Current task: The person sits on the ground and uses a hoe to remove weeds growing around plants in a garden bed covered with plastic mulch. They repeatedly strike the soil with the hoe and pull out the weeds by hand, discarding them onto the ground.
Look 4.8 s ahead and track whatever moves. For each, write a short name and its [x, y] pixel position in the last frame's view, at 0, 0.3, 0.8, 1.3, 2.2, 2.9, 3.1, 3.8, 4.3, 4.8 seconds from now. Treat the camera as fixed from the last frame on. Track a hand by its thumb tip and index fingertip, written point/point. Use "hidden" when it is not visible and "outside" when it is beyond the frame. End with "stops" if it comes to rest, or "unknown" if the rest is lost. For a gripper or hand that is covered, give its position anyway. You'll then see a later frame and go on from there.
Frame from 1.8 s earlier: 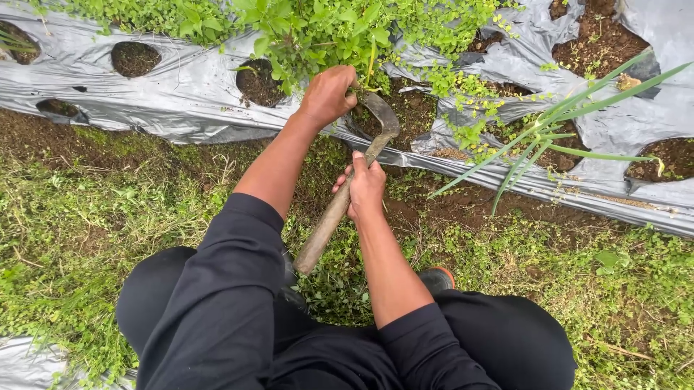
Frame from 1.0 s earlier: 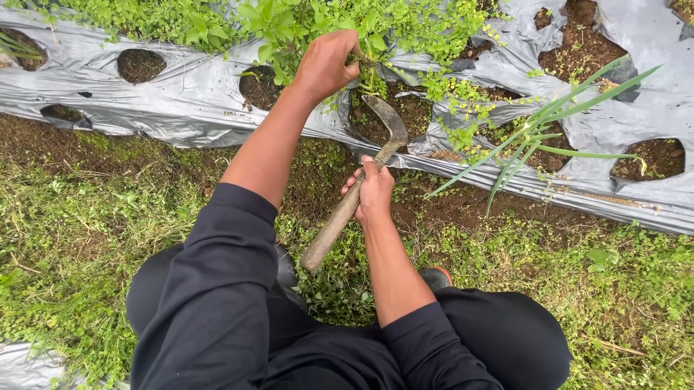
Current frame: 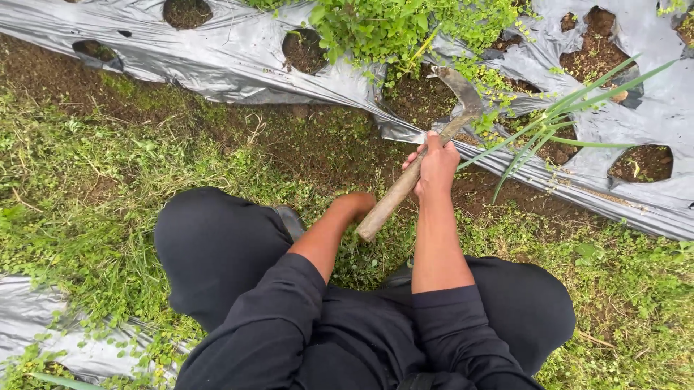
wooden-handled sickle: [428, 152] [441, 156] [509, 120] [507, 113] [473, 100] [474, 110] [473, 113] [461, 115] stops
small weed clump: [378, 201] [373, 235] hidden hidden hidden hidden hidden hidden hidden hidden
left hand: [368, 225]/[369, 222] [374, 239]/[361, 228] [423, 113]/[424, 107] [443, 47]/[424, 31] [415, 43]/[424, 42] [428, 40]/[420, 46] [413, 43]/[416, 47] [413, 48]/[409, 35] stops
right hand: [431, 135]/[428, 141] [445, 129]/[437, 143] [509, 90]/[502, 96] [498, 90]/[502, 90] [467, 76]/[470, 82] [468, 88]/[470, 100] [467, 92]/[468, 103] [457, 92]/[447, 109] [457, 91]/[454, 107] [456, 95]/[450, 103]

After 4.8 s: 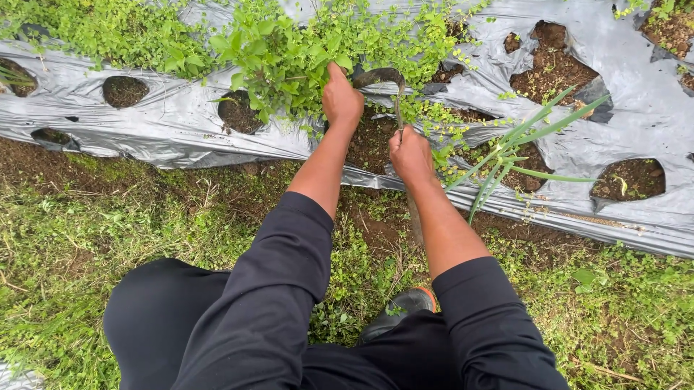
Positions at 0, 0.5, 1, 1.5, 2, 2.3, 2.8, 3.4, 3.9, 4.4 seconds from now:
trailing leafy weed sprig: hidden hidden hidden hidden hidden hidden hidden [363, 62] [345, 63] [317, 149]
left hand: [348, 95]/[341, 76] [343, 85]/[346, 68] [349, 95]/[356, 85] [356, 92]/[357, 91] [358, 97]/[355, 87] [359, 102]/[354, 87] [360, 86]/[358, 90] [356, 75]/[359, 68] [339, 55]/[345, 61] [317, 116]/[319, 116]
right hand: [399, 135]/[396, 142] [399, 136]/[397, 147] [403, 132]/[401, 148] [402, 133]/[400, 147] [403, 133]/[402, 148] [403, 132]/[401, 148] [397, 137]/[398, 144] [401, 138]/[398, 144] [411, 140]/[405, 149] [413, 129]/[403, 134]

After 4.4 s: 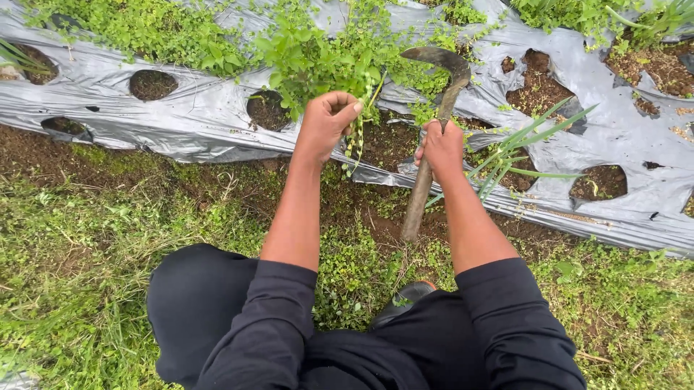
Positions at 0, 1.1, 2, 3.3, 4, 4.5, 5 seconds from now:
wooden-handled sickle: [434, 141] [408, 188] [400, 176] [392, 183] stops
left hand: [358, 106]/[360, 106] [372, 152]/[372, 150] [378, 117]/[373, 117] [374, 111]/[374, 113] [379, 115]/[376, 117] [376, 110]/[375, 110] [369, 97]/[367, 103]
right hand: [434, 124]/[424, 129] [411, 167]/[403, 176] [402, 161]/[401, 172] [394, 168]/[386, 179] stops

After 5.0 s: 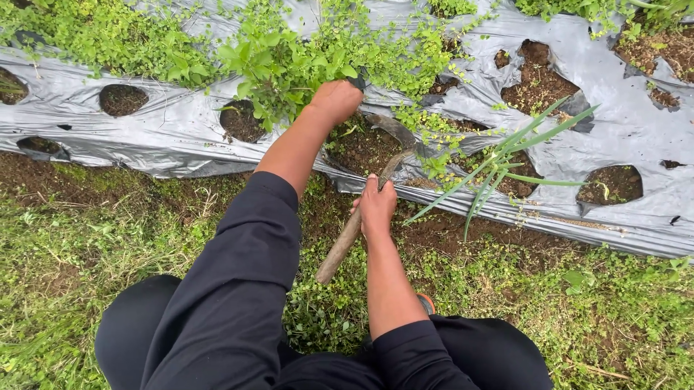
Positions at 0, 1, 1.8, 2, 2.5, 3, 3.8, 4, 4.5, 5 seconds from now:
wooden-handled sickle: [374, 193] [373, 193] [372, 191] [372, 192] [372, 192] [374, 190] [381, 188] [379, 190] [372, 206] [369, 226]
small weed tuft: hidden hidden hidden hidden hidden hidden hidden [374, 113] [352, 164] hidden
left hand: [351, 102]/[349, 108] [350, 113]/[347, 117] [352, 109]/[343, 116] [351, 123]/[345, 117] [349, 108]/[345, 113] [360, 107]/[355, 110] [363, 115]/[361, 122] [366, 107]/[367, 112] [359, 172]/[356, 160] [329, 287]/[333, 280]
right hand: [375, 177]/[368, 189] [374, 177]/[366, 190] [371, 175]/[371, 189] [372, 176]/[371, 189] [376, 175]/[366, 188] [378, 175]/[369, 187] [382, 171]/[373, 185] [383, 173]/[373, 185] [374, 189]/[364, 204] [370, 208]/[361, 221]

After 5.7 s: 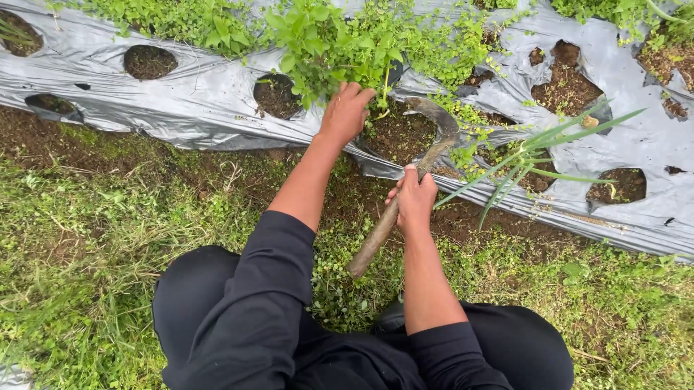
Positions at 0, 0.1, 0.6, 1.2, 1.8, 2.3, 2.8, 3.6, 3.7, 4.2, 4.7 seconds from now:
small weed tuft: hidden hidden hidden hidden hidden hidden hidden [364, 84] [362, 84] [360, 206] hidden
left hand: [367, 111]/[372, 94] [371, 115]/[377, 93] [374, 114]/[377, 101] [360, 98]/[372, 101] [368, 90]/[376, 89] [372, 100]/[371, 104] [380, 102]/[377, 107] [365, 90]/[361, 91] [363, 87]/[357, 95] [362, 213]/[365, 208] [378, 170]/[374, 169]

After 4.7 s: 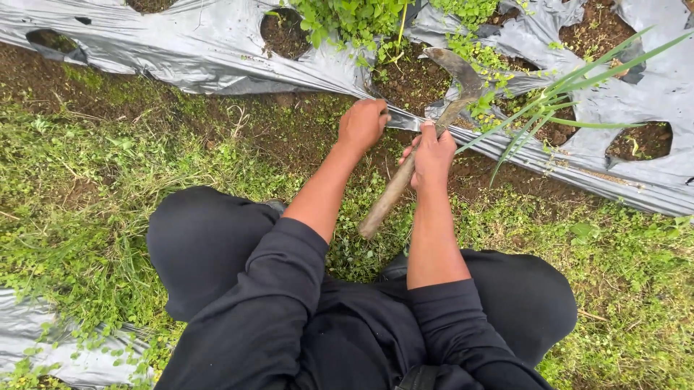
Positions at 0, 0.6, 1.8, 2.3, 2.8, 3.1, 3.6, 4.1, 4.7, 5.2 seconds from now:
wooden-handled sickle: [425, 143] [426, 137] [420, 135] [416, 134] [411, 139] [410, 141] [404, 149] [409, 162] [407, 161] [404, 165]
left hand: [387, 119]/[383, 118] [379, 81]/[378, 85] [364, 54]/[374, 50] [361, 151]/[362, 149] [358, 173]/[362, 170] [373, 197]/[376, 198] [370, 197]/[360, 200] [355, 212]/[353, 216] [353, 202]/[359, 203] [376, 161]/[375, 156]
right hand: [427, 122]/[418, 138] [430, 116]/[422, 129] [425, 112]/[423, 125] [420, 113]/[410, 128] [414, 116]/[406, 131] [410, 114]/[401, 133] [406, 122]/[397, 141] [406, 135]/[398, 153] [404, 137]/[395, 153] [401, 138]/[393, 156]

